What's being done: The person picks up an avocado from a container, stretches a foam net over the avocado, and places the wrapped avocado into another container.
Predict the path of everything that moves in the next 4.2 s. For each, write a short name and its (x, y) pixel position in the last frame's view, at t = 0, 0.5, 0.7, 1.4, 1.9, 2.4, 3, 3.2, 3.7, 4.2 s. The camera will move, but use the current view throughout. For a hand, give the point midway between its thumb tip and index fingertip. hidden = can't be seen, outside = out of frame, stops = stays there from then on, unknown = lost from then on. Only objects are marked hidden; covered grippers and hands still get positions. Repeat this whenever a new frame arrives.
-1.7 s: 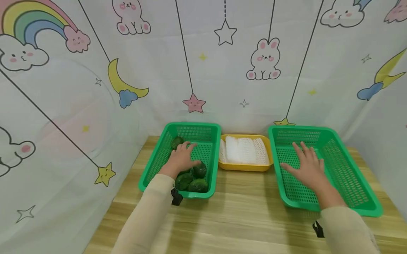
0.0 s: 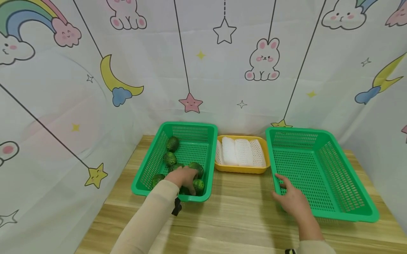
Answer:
green avocado: (198, 185) (199, 172) (199, 163) (219, 161) (235, 171) (245, 186) (244, 189) stops
left hand: (194, 186) (197, 173) (198, 164) (216, 158) (232, 168) (241, 182) (240, 186) (240, 185) (240, 172) (212, 164)
right hand: (268, 181) (266, 176) (267, 169) stops

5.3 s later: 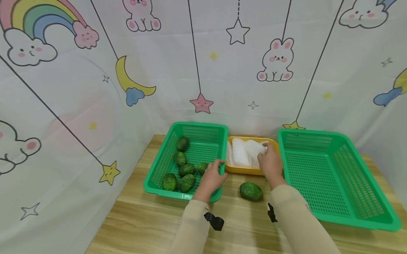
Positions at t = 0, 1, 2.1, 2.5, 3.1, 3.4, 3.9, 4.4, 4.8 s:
green avocado: (251, 191) (251, 191) (248, 189) (250, 178) (236, 137) (239, 142) (238, 144) (236, 142) (237, 146)
white foam net sleeve: (254, 151) (241, 163) (233, 158) (231, 158) (233, 159) stops
left hand: (223, 166) (225, 161) (233, 160) stops
right hand: (257, 148) (251, 161) (243, 183) (245, 176) (235, 133) (233, 138) (230, 140) stops

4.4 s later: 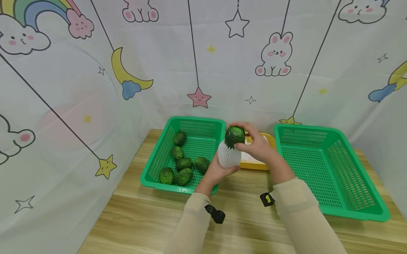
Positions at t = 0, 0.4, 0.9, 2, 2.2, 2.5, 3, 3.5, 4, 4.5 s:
green avocado: (235, 137) (235, 140) (239, 131) (233, 140) (231, 142) (230, 143) (231, 148) stops
right hand: (229, 135) (227, 135) (236, 126) (227, 134) (229, 135) (228, 139) (226, 146) (227, 141) (224, 145) (228, 148)

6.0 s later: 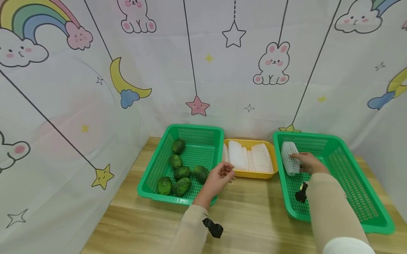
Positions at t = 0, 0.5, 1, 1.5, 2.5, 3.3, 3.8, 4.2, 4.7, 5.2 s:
green avocado: (201, 174) (201, 174) (201, 174) (201, 174) (201, 174) (202, 174) (202, 154) (217, 149) (237, 157) (249, 168)
left hand: (230, 169) (231, 169) (231, 170) (231, 170) (200, 164) (199, 171) (199, 153) (214, 147) (234, 155) (246, 164)
right hand: (289, 154) (288, 158) (287, 161) (285, 147) (274, 164) stops

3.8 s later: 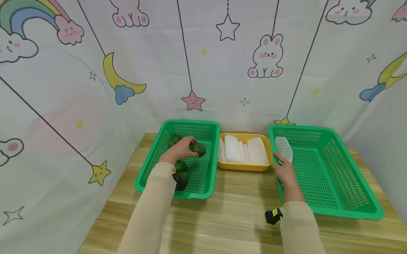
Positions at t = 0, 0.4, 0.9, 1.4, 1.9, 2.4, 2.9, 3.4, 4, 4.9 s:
green avocado: (198, 149) (213, 144) (233, 151) (245, 161) (246, 179) (248, 187) (248, 186) (249, 186) (245, 187) (245, 187)
left hand: (196, 148) (210, 142) (230, 149) (242, 158) (241, 178) (242, 187) (243, 187) (239, 189) (215, 158) (214, 165)

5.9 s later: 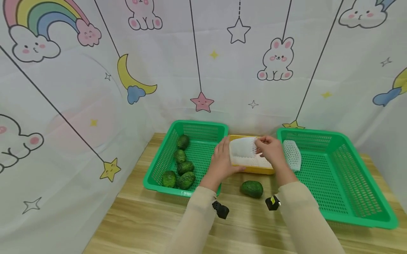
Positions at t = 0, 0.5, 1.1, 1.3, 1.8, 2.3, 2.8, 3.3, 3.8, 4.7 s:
green avocado: (251, 188) (251, 188) (251, 188) (251, 188) (251, 188) (251, 188) (250, 187) (256, 162) (239, 136) (239, 139)
white foam net sleeve: (244, 147) (242, 161) (248, 158) (247, 155) (248, 159) (237, 155) (234, 158) (234, 159) (234, 160) (236, 161)
left hand: (233, 152) (239, 159) (235, 159) (232, 158) (242, 158) (236, 158) stops
right hand: (251, 140) (241, 155) (254, 154) (257, 152) (249, 149) (250, 145) (248, 184) (253, 162) (236, 130) (234, 135)

